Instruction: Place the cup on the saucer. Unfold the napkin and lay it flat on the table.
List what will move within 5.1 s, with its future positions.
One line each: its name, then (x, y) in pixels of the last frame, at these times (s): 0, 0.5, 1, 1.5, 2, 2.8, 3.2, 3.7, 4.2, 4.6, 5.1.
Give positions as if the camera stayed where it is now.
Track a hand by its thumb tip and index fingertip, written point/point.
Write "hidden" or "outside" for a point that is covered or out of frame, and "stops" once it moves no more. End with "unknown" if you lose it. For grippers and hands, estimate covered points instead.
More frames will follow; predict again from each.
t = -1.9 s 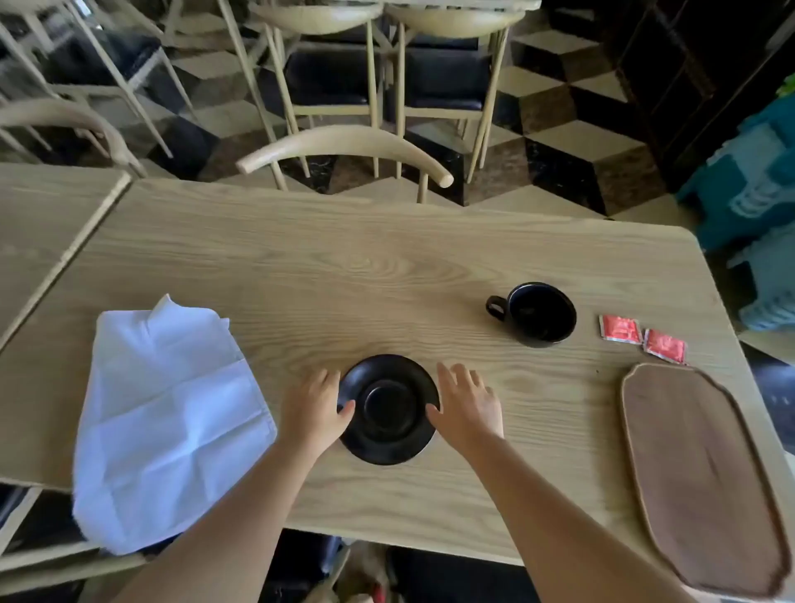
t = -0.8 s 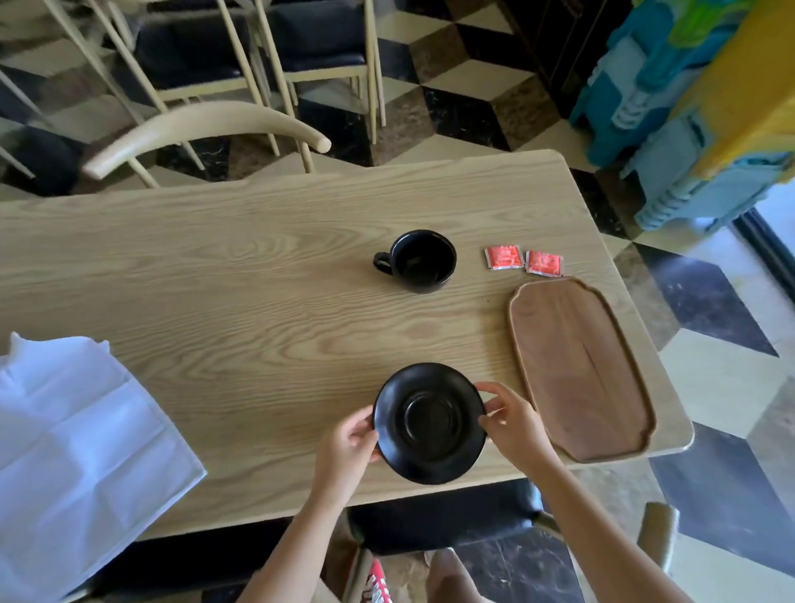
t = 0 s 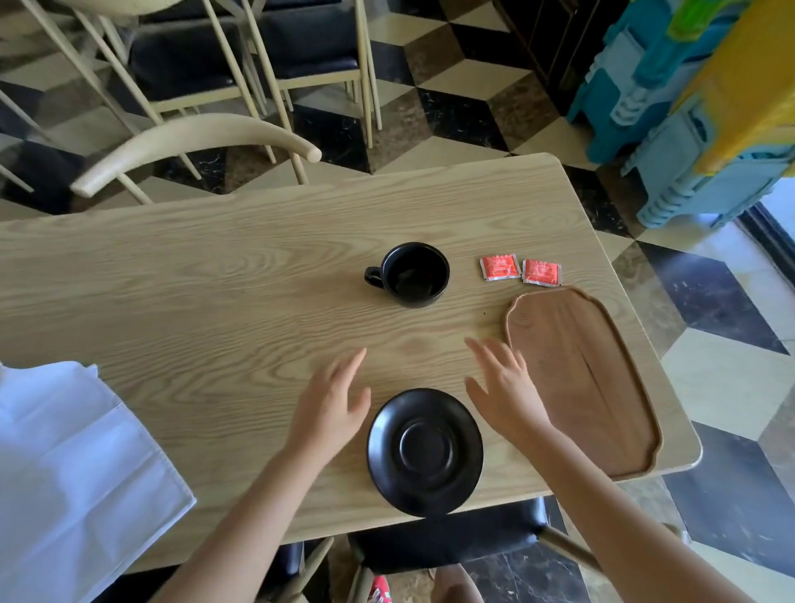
black cup: (415, 274) (415, 274) (419, 336) (419, 338) (428, 431) (428, 449) stops
left hand: (368, 389)/(362, 349) (412, 338)/(413, 289) (432, 411)/(422, 367) (390, 350)/(381, 337) (395, 442)/(385, 411) (387, 454)/(383, 422) (305, 516)/(302, 521) outside outside outside/(21, 587) outside/(59, 587)
right hand: (469, 377)/(467, 336) (450, 331)/(431, 287) (465, 391)/(445, 354) (453, 345)/(444, 317) (463, 433)/(457, 404) (462, 452)/(462, 425) (397, 507)/(407, 486) outside outside outside outside/(107, 581)

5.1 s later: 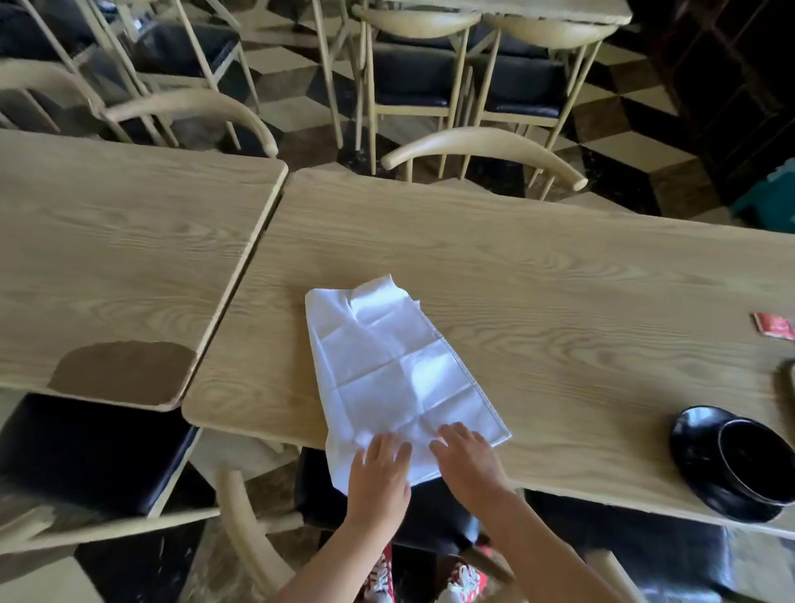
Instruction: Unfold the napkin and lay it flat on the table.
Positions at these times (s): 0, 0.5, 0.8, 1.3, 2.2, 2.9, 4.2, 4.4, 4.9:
white cloth napkin: (395, 379) (397, 372) (385, 370) (432, 367) (431, 362) (463, 183) (447, 349) stops
left hand: (398, 510)/(404, 463) (405, 490)/(406, 468) (385, 428)/(395, 403) (345, 310)/(355, 312) (353, 275)/(365, 280) outside/(359, 0) (336, 432)/(337, 431) (354, 426)/(349, 401) (389, 384)/(384, 346)
right hand: (456, 501)/(439, 472) (467, 485)/(450, 465) (435, 396)/(427, 391) (460, 314)/(456, 307) (564, 283)/(577, 291) (733, 20)/(705, 25) (550, 477)/(546, 476) (538, 463)/(544, 442) (499, 419)/(514, 386)

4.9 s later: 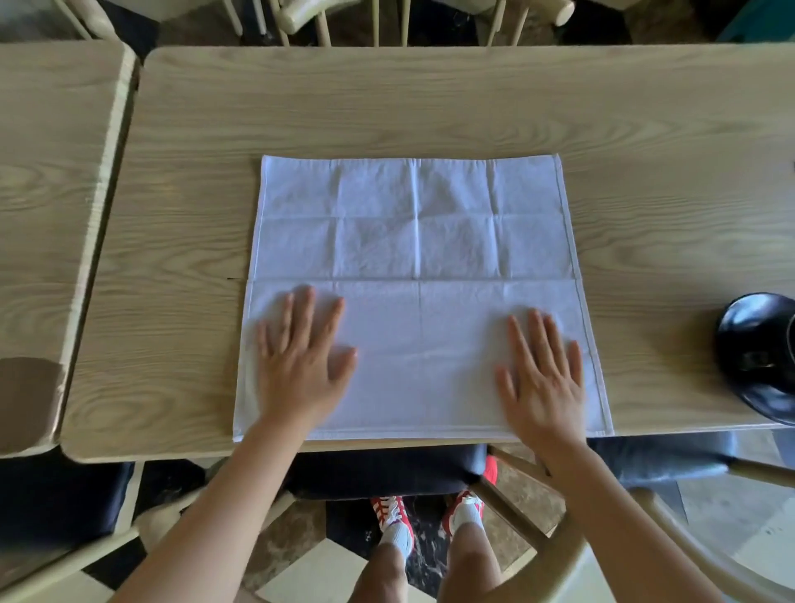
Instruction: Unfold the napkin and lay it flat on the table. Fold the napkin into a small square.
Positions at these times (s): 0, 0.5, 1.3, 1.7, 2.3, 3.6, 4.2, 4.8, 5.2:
white cloth napkin: (419, 286) (419, 286) (419, 286) (419, 286) (419, 286) (419, 299) (442, 366) (427, 344) (429, 334)
left hand: (350, 349)/(333, 299) (459, 325)/(453, 258) (354, 230)/(356, 178) (353, 233)/(353, 180) (367, 240)/(359, 183) (305, 416)/(312, 418) (314, 363)/(318, 368) (312, 278)/(314, 281) (306, 271)/(311, 266)
right hand: (502, 365)/(515, 317) (523, 363)/(538, 315) (510, 315)/(528, 280) (420, 210)/(425, 169) (495, 211)/(505, 166) (559, 408)/(540, 399) (602, 360)/(594, 356) (537, 279)/(538, 276) (535, 253)/(539, 250)

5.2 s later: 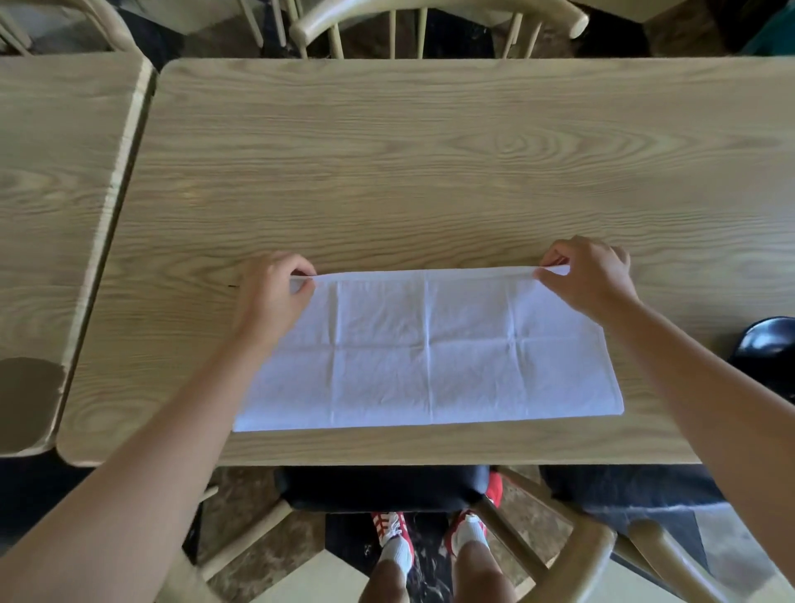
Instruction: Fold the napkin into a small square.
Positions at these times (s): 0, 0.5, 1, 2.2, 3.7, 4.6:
white cloth napkin: (427, 348) (425, 349) (425, 349) (425, 349) (422, 367) (381, 383)
left hand: (307, 281)/(311, 276) (419, 328)/(420, 286) (323, 319)/(302, 270) (318, 384)/(304, 334) (460, 466)/(449, 398) (453, 264)/(431, 277)
right hand: (540, 269)/(545, 265) (441, 314)/(444, 273) (542, 312)/(563, 266) (524, 381)/(534, 330) (623, 418)/(619, 434) (433, 373)/(431, 378)

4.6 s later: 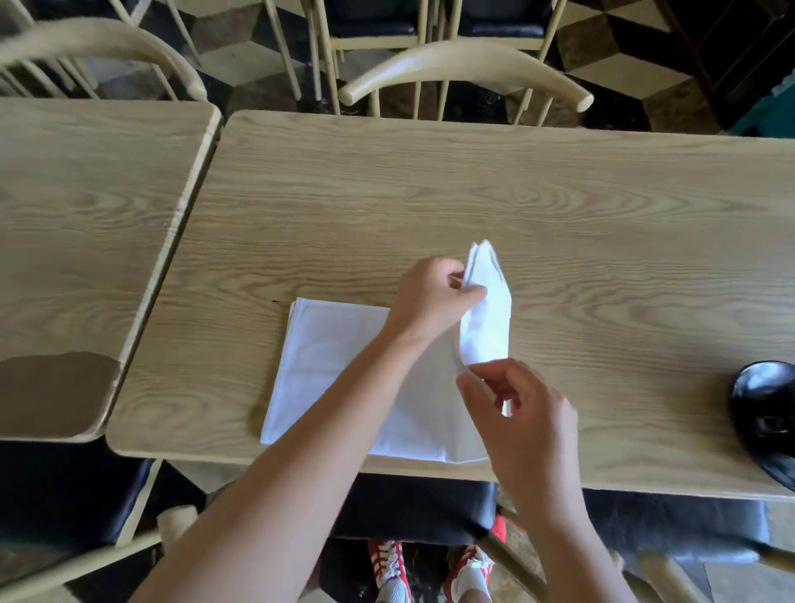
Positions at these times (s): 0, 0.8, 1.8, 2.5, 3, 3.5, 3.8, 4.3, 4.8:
white cloth napkin: (416, 385) (356, 373) (457, 394) (461, 396) (461, 396) (461, 396) (461, 396) (457, 431) (461, 403)
left hand: (479, 290)/(460, 300) (289, 330)/(284, 338) (402, 358)/(402, 316) (406, 362)/(402, 322) (407, 361)/(403, 321) (444, 487)/(451, 419) (397, 488)/(410, 409) (339, 451)/(394, 421) (380, 413)/(367, 417)
right hand: (462, 379)/(461, 382) (273, 415)/(265, 409) (423, 429)/(418, 391) (512, 361)/(522, 321) (524, 426)/(533, 388) (521, 431)/(530, 387) (499, 479)/(518, 401) (539, 482)/(526, 449) (544, 446)/(539, 463)

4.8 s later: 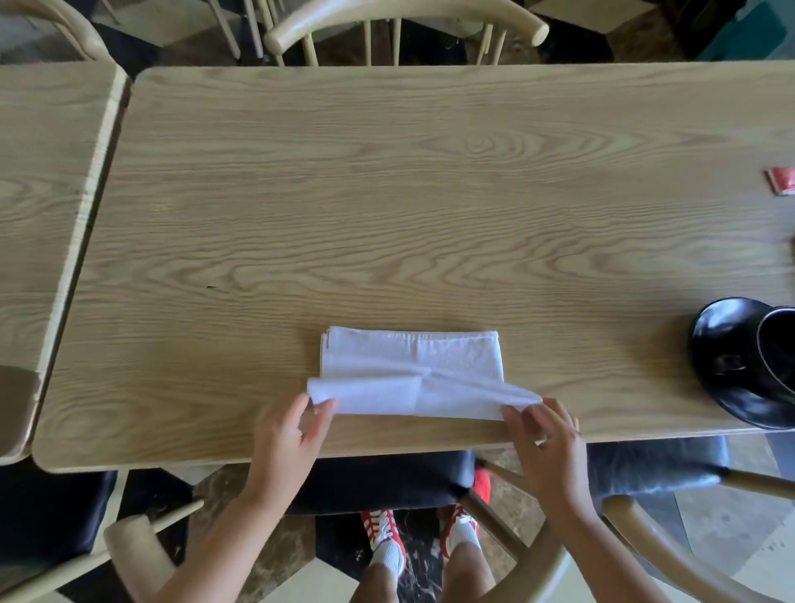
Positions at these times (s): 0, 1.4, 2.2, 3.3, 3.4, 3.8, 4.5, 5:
white cloth napkin: (417, 377) (416, 375) (416, 375) (422, 378) (422, 379) (420, 376) (417, 334) (420, 333)
left hand: (333, 396)/(323, 400) (412, 371)/(416, 327) (360, 378)/(358, 326) (404, 385)/(418, 338) (378, 427)/(406, 379) (376, 410)/(407, 381) (374, 338)/(379, 352) (380, 341)/(388, 288)
right hand: (506, 410)/(503, 427) (433, 373)/(435, 330) (468, 394)/(481, 346) (465, 455)/(446, 434) (470, 448)/(450, 435) (457, 441)/(446, 389) (444, 347)/(453, 366) (446, 335)/(459, 296)

